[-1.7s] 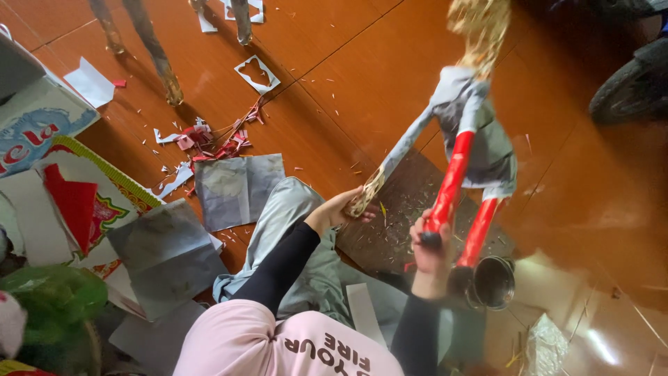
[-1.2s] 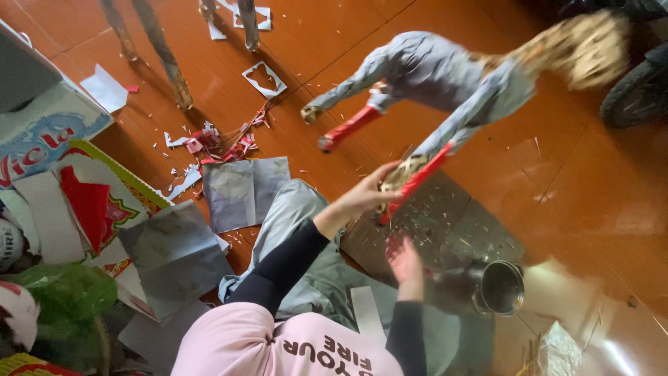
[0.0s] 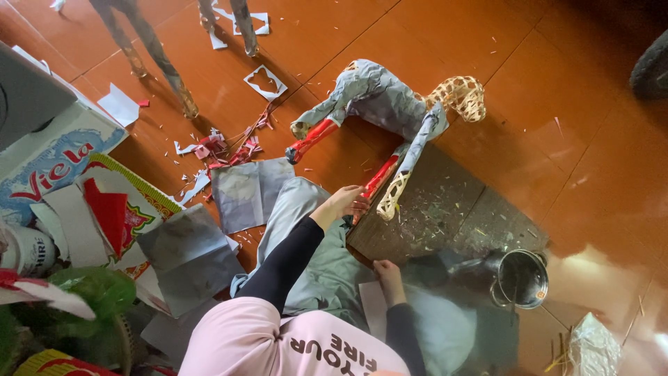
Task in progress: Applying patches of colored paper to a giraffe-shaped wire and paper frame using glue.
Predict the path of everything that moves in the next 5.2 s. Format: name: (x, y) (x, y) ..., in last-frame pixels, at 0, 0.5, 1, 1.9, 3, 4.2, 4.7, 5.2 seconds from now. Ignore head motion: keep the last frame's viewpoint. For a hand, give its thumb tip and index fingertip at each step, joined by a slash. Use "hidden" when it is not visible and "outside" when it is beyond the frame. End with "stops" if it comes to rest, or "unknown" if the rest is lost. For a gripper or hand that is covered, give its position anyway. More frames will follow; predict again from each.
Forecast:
paper-covered woven giraffe frame: (395, 108) (394, 109) (390, 106) (382, 102) (380, 101) (374, 98) (381, 108) (384, 104)
left hand: (364, 186)/(369, 191) (398, 182)/(399, 188) (411, 186)/(406, 185) (405, 185)/(401, 186) (342, 173)/(346, 172) (387, 190)/(389, 187) (370, 198)/(379, 213) (369, 237)/(369, 236)
right hand: (375, 262)/(372, 267) (376, 258)/(375, 263) (376, 257)/(373, 257) (377, 252)/(373, 250) (411, 205)/(392, 196) (427, 255)/(415, 238) outside (484, 254)/(487, 250)

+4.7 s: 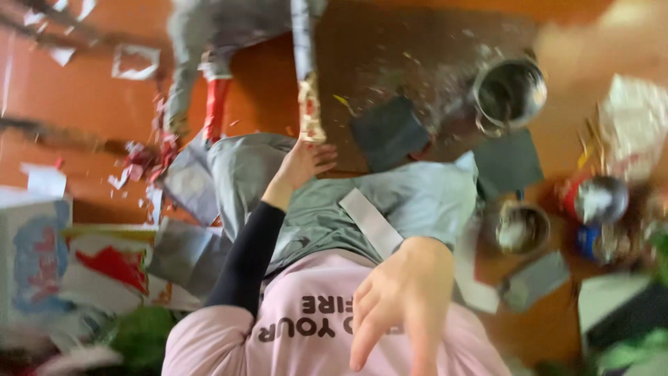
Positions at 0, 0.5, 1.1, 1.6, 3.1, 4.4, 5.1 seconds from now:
black paper square: (389, 134) (389, 134) (388, 126) (360, 161) (319, 145) (352, 142) (343, 128)
black paper square: hidden hidden hidden (365, 143) (431, 123) (431, 115) (431, 115)
left hand: (303, 134)/(325, 140) (338, 164)/(340, 160) (350, 160)/(354, 161) (353, 152)/(354, 149) (298, 142)/(301, 133) (328, 146)/(324, 138) (319, 144)/(322, 141)
right hand: outside (451, 104)/(451, 98) (407, 123)/(413, 135) (360, 155)/(371, 158) (466, 129)/(468, 124) (362, 149)/(359, 143) (365, 145)/(366, 141)

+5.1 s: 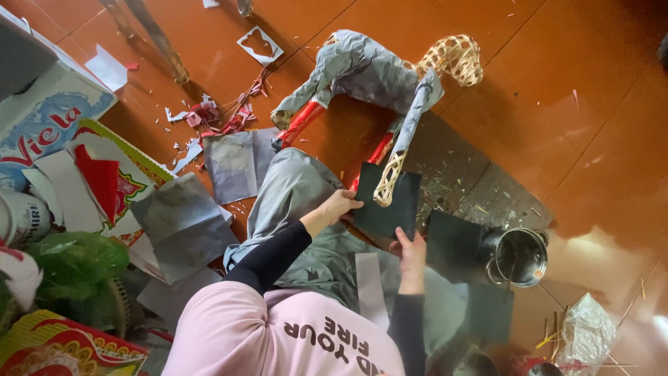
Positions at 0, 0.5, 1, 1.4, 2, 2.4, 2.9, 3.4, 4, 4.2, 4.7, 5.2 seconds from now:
paper-covered woven giraffe frame: (386, 81) (386, 81) (386, 81) (386, 81) (386, 81) (386, 81) (386, 81) (386, 81) (384, 97) stops
black paper square: (387, 204) (384, 223) (369, 216) (373, 216) (370, 210) (375, 197) (386, 192) (381, 196) (379, 215) (380, 216) (377, 221) (382, 223)
left hand: (364, 202)/(367, 201) (374, 208)/(376, 211) (362, 202)/(366, 196) (363, 206)/(370, 197) (355, 199)/(361, 198) (364, 188)/(377, 196) (381, 203)/(375, 189) (382, 195)/(377, 188) (386, 196)/(364, 171) (391, 199)/(374, 175) (394, 200)/(380, 181) (392, 204)/(386, 198)
right hand: (397, 228)/(399, 227) (401, 232)/(406, 222) (384, 226)/(399, 214) (389, 232)/(387, 226) (389, 227)/(399, 219) (383, 240)/(399, 214) (406, 195)/(408, 200) (396, 195)/(397, 199) (391, 201)/(389, 204) (390, 203)/(389, 203) (390, 201)/(389, 201) (397, 234)/(387, 236)

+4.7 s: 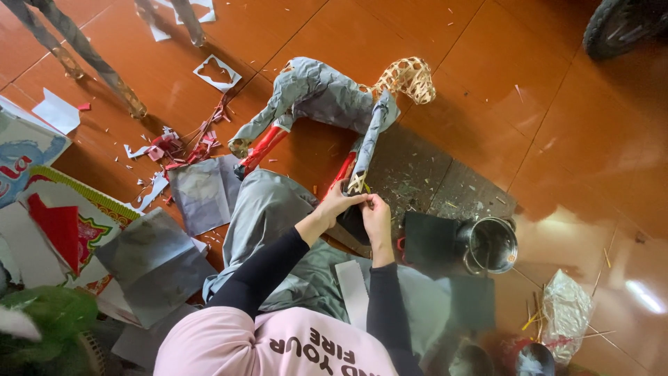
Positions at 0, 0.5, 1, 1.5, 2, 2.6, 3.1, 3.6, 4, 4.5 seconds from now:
paper-covered woven giraffe frame: (339, 101) (341, 103) (342, 107) (340, 110) (340, 106) (341, 104) (337, 100) (336, 100) (358, 104) (367, 106)
black paper square: (353, 219) (358, 221) (350, 224) (347, 226) (345, 223) (346, 222) (339, 216) (337, 216) (342, 220) (347, 223)
red paper strip with white back: (354, 292) (354, 292) (354, 292) (354, 292) (354, 292) (354, 292) (342, 287) (378, 283) (443, 277) (529, 276)
left hand: (366, 195)/(350, 180) (365, 200)/(359, 196) (363, 208)/(360, 204) (362, 208)/(358, 207) (355, 190)/(350, 200) (366, 209)/(363, 196) (353, 207)/(353, 192) (352, 205)/(350, 191) (359, 209)/(356, 195) (359, 212)/(356, 202)
right hand: (362, 198)/(361, 198) (375, 230)/(365, 234) (362, 218)/(344, 211) (369, 203)/(380, 193) (356, 181)/(371, 166) (364, 172)/(381, 156) (345, 306)/(358, 282) (381, 277)/(383, 271) (449, 263)/(462, 256) (539, 257)/(546, 258)

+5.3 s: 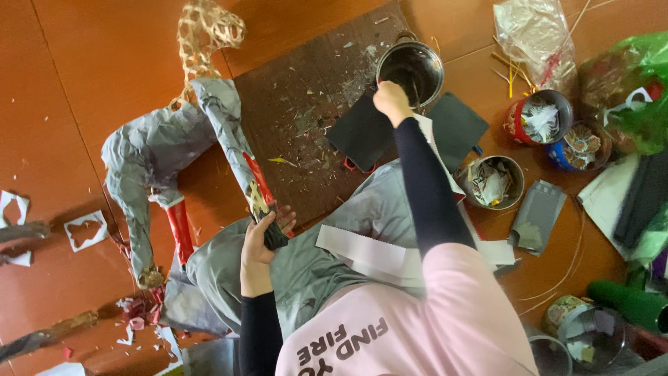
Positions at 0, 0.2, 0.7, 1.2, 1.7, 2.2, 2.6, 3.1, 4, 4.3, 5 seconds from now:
paper-covered woven giraffe frame: (177, 136) (166, 134) (210, 154) (205, 154) (215, 155) (225, 157) (224, 157) (172, 151) (149, 156) (149, 159) (145, 153)
black paper square: (272, 233) (268, 232) (260, 223) (249, 234) (263, 236) stops
red paper strip with white back: (430, 141) (379, 117) (285, 195) (257, 209) (269, 200) (274, 193) (277, 195) (290, 204) (159, 255) (243, 193) (273, 183)
left hand: (271, 214)/(275, 202) (268, 208)/(269, 196) (230, 192)/(255, 189) (228, 219)/(241, 216) (240, 214)/(246, 213) (248, 213)/(242, 211) (263, 206)/(253, 198) (276, 211)/(254, 203) (183, 196)/(151, 184) (302, 184)/(276, 146) (269, 205)/(253, 203)
right hand: (380, 92)/(381, 92) (381, 108)/(375, 106) (251, 212)/(233, 199) (253, 226)/(232, 214) (286, 197)/(280, 204) (280, 199)/(278, 192) (281, 198)/(278, 195) (256, 202)/(256, 214) (248, 217)/(251, 183) (268, 194)/(264, 181) (332, 144)/(322, 146)

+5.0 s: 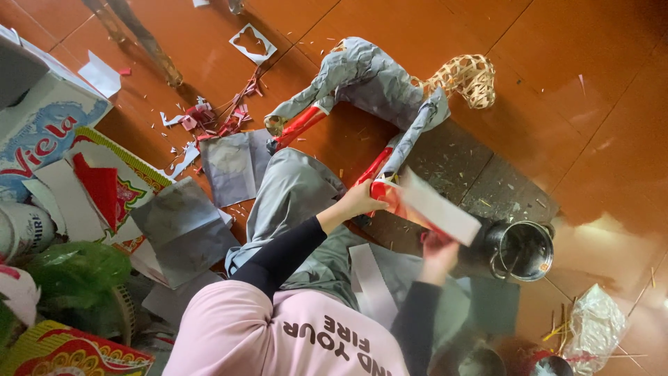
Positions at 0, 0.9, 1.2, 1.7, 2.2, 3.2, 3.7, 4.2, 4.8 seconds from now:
paper-covered woven giraffe frame: (388, 89) (398, 93) (402, 90) (391, 86) (395, 102) (395, 107) (400, 104) (401, 100) (399, 98)
red paper strip with white back: (423, 207) (395, 196) (382, 172) (415, 165) (404, 178) (391, 158) (382, 153) (449, 166) (420, 171)
left hand: (388, 207)/(376, 190) (389, 208)/(380, 169) (395, 183)/(382, 139) (437, 197)/(464, 164) (390, 186)/(383, 163) (391, 139)/(369, 101) (381, 142)/(372, 124) (442, 164)/(457, 135) (395, 174)/(394, 150)
right hand: (455, 232)/(447, 224) (386, 176)/(379, 174) (399, 177)/(385, 168) (412, 188)/(421, 175) (401, 199)/(394, 200) (403, 163)/(392, 158) (406, 159)/(395, 156) (409, 172)/(409, 169) (414, 162)/(405, 165)

